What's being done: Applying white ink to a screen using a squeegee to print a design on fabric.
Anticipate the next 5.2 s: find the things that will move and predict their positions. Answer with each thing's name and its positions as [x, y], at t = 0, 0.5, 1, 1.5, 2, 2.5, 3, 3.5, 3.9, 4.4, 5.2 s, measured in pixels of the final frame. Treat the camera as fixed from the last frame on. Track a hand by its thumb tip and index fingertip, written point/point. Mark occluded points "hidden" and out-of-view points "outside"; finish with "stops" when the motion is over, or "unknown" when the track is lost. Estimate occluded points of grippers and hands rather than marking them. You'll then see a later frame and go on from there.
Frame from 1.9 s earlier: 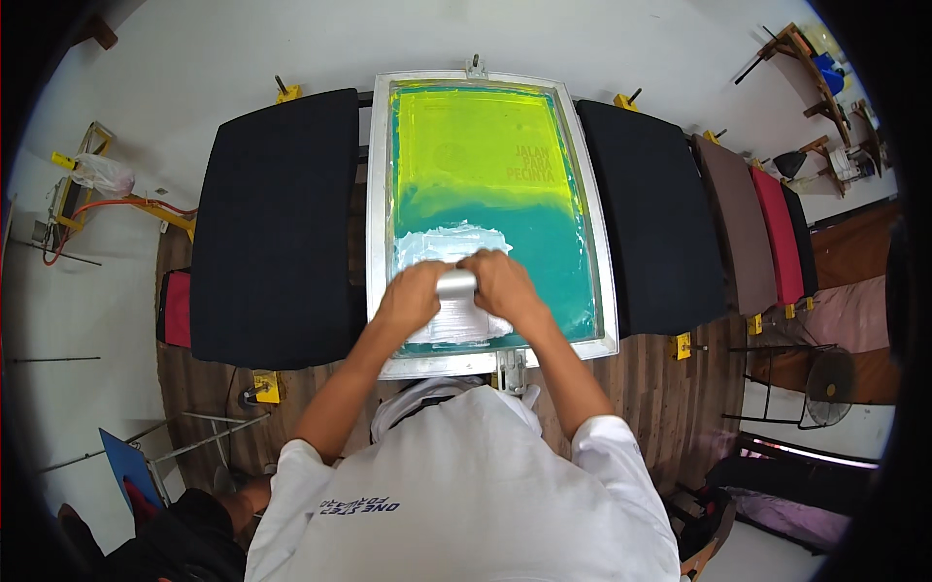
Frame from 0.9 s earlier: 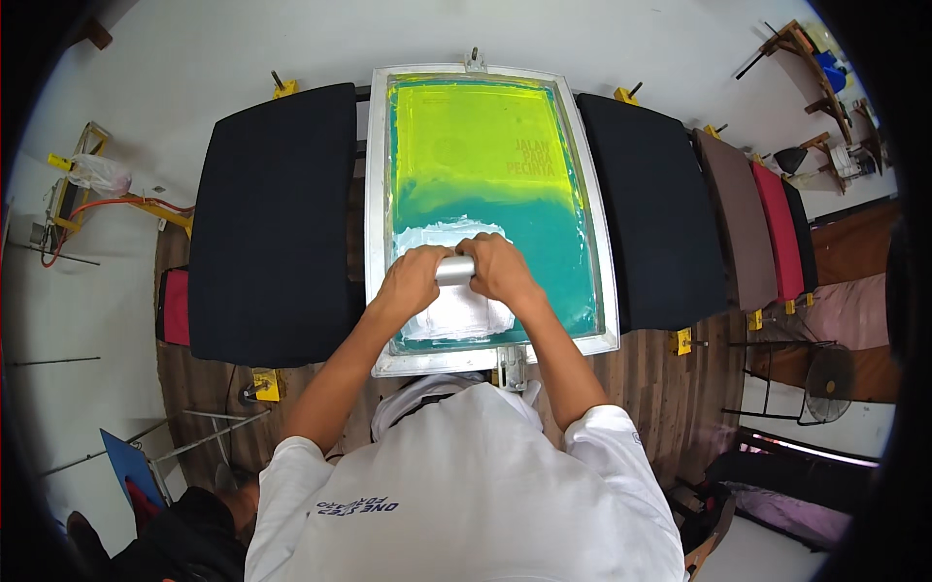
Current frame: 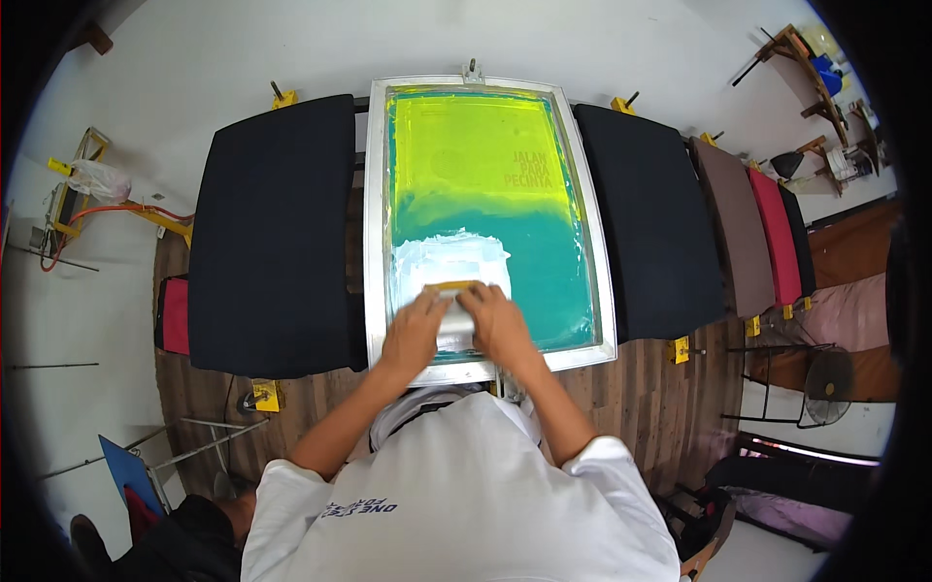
metal-handled squeegee: [454, 306] [454, 294] [457, 362] [452, 320] [450, 308] [455, 341] [456, 330] [449, 304] [447, 300] [449, 310] [452, 323]
left hand: [427, 327]/[447, 302] [429, 304]/[446, 284] [427, 381]/[448, 347] [422, 343]/[444, 314] [419, 328]/[441, 296] [424, 363]/[444, 329] [425, 353]/[446, 319] [419, 323]/[441, 290] [419, 325]/[441, 294] [420, 331]/[442, 299] [421, 348]/[444, 313]
right hand: [477, 329]/[464, 304] [478, 304]/[462, 285] [481, 375]/[466, 351] [475, 340]/[460, 316] [475, 320]/[459, 302] [478, 358]/[461, 330] [480, 345]/[464, 318] [475, 316]/[456, 289] [472, 317]/[455, 290] [475, 326]/[455, 297] [473, 333]/[458, 310]

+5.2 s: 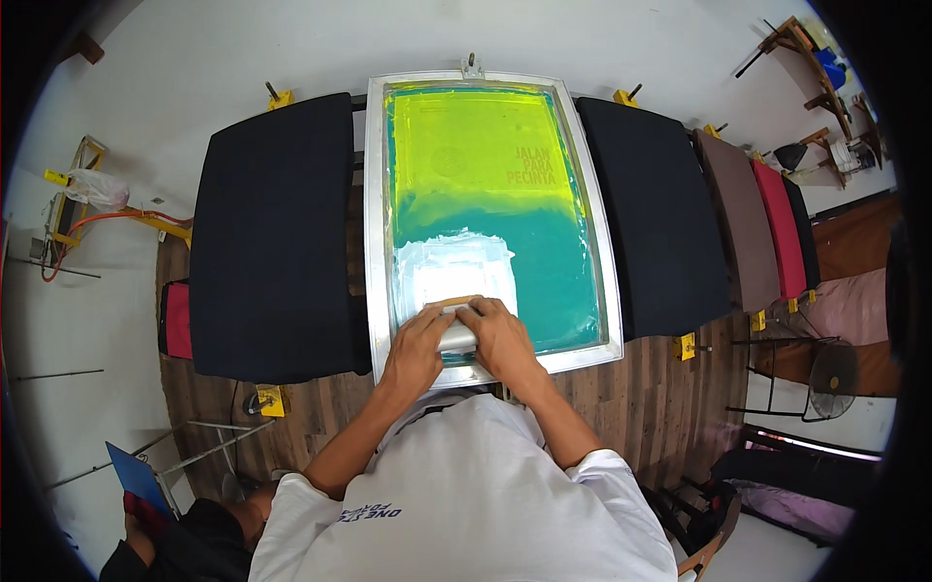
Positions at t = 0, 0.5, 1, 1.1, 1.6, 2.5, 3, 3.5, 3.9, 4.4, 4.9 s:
metal-handled squeegee: [457, 324] [459, 329] [460, 336] [462, 339] [462, 345] [463, 358] [466, 365] [453, 271] [456, 301] [467, 361] [450, 306]
left hand: [426, 350]/[449, 314] [430, 354]/[452, 322] [429, 361]/[452, 327] [430, 362]/[454, 330] [432, 368]/[454, 337] [434, 382]/[458, 351] [437, 388]/[459, 356] [425, 284]/[445, 262] [428, 313]/[451, 286] [436, 378]/[459, 347] [421, 324]/[453, 289]
right hand: [479, 334]/[463, 312] [482, 341]/[466, 318] [481, 345]/[466, 325] [482, 348]/[466, 328] [485, 357]/[469, 333] [485, 367]/[471, 347] [489, 375]/[473, 353] [474, 280]/[461, 263] [478, 315]/[466, 292] [487, 373]/[475, 350] [475, 320]/[467, 300]

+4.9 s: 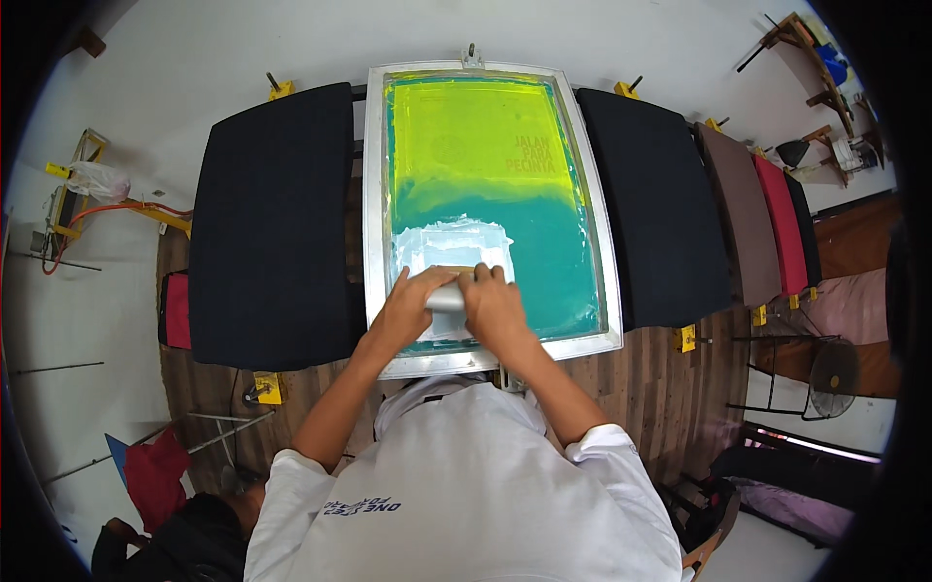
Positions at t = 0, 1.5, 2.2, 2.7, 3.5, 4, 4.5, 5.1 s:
metal-handled squeegee: [447, 292] [456, 328] [429, 313] [460, 284] [448, 277] [465, 272] [474, 308] [445, 259]
left hand: [419, 310]/[450, 275] [425, 349]/[449, 314] [402, 328]/[426, 299] [431, 294]/[457, 272] [417, 294]/[439, 264] [437, 286]/[461, 260] [448, 317]/[470, 299] [418, 277]/[442, 249]
right hand: [472, 306]/[465, 286] [480, 335]/[465, 318] [456, 325]/[440, 306] [485, 292]/[469, 279] [473, 286]/[451, 265] [493, 282]/[471, 261] [500, 324]/[486, 297] [476, 270]/[460, 252]

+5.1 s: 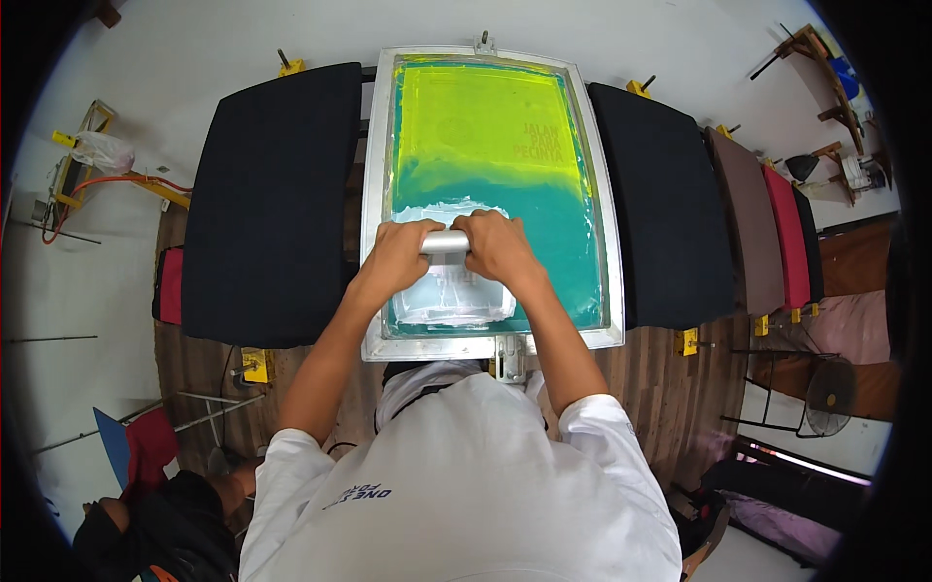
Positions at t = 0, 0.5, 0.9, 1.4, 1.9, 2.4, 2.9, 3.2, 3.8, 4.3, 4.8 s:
metal-handled squeegee: [446, 242] [460, 310] [453, 260] [461, 319] [461, 321] [449, 275] [457, 267] [460, 306] [459, 264] [453, 276] [454, 331]
left hand: [417, 257]/[444, 230] [428, 332]/[450, 300] [423, 272]/[444, 247] [426, 332]/[454, 298] [426, 338]/[453, 303] [417, 291]/[441, 262] [428, 277]/[453, 252] [426, 327]/[453, 299] [429, 275]/[454, 251] [427, 286]/[452, 260] [422, 347]/[448, 316]
right hand: [478, 254]/[462, 235] [484, 331]/[468, 299] [479, 274]/[463, 251] [491, 331]/[471, 301] [486, 338]/[471, 306] [476, 290]/[460, 268] [485, 277]/[471, 257] [489, 330]/[470, 299] [484, 282]/[470, 255] [480, 286]/[466, 264] [475, 349]/[464, 316]

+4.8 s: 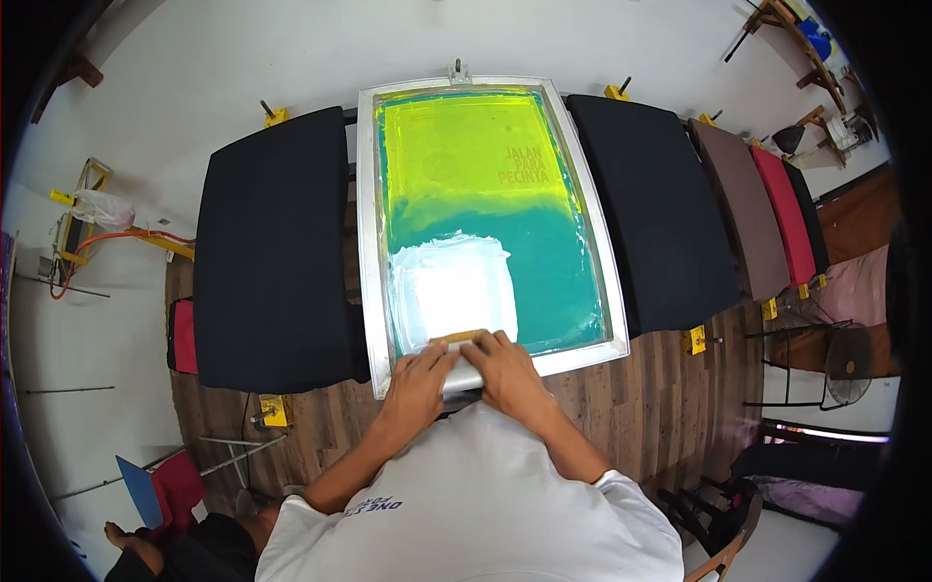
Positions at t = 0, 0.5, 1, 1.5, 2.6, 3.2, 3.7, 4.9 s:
metal-handled squeegee: [462, 361] [436, 293] [460, 324] [452, 343] [452, 299] [447, 299] [458, 360] [450, 304]
left hand: [432, 379]/[454, 348] [413, 306]/[435, 277] [432, 337]/[459, 305] [419, 365]/[447, 331] [427, 313]/[445, 292] [424, 315]/[443, 283] [424, 388]/[449, 349] [423, 329]/[443, 291]
right hand: [484, 376]/[469, 346] [462, 300]/[447, 281] [485, 332]/[474, 313] [478, 362]/[460, 329] [478, 314]/[461, 290] [477, 307]/[458, 287] [476, 372]/[463, 353] [472, 312]/[458, 290]

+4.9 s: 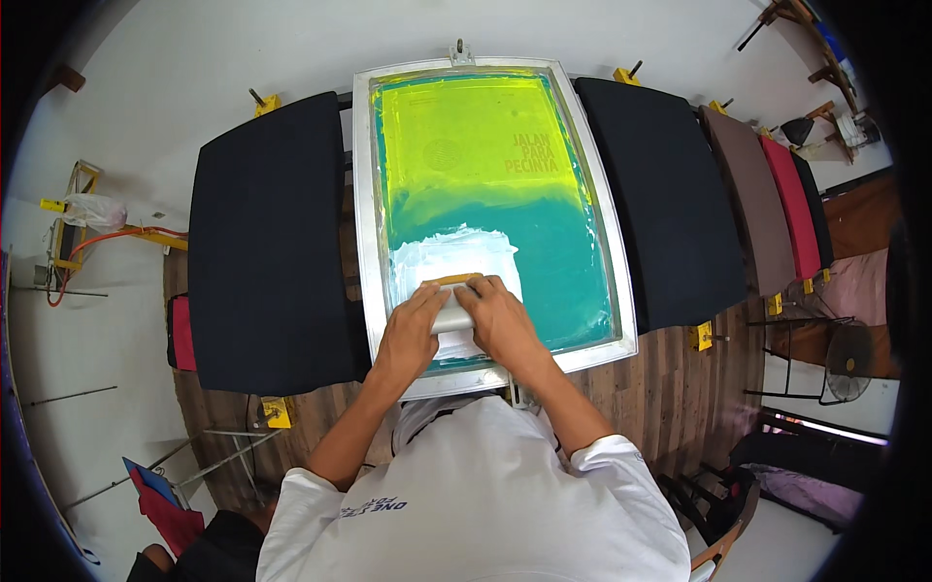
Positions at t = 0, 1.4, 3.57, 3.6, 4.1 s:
metal-handled squeegee: [453, 303] [455, 316] [462, 346] [463, 345] [463, 354]
left hand: [426, 329]/[446, 290] [426, 345]/[449, 302] [434, 371]/[457, 336] [434, 371]/[456, 336] [433, 382]/[456, 345]
right hand: [476, 312]/[461, 288] [483, 330]/[463, 306] [486, 356]/[472, 336] [485, 356]/[471, 337] [488, 366]/[472, 343]

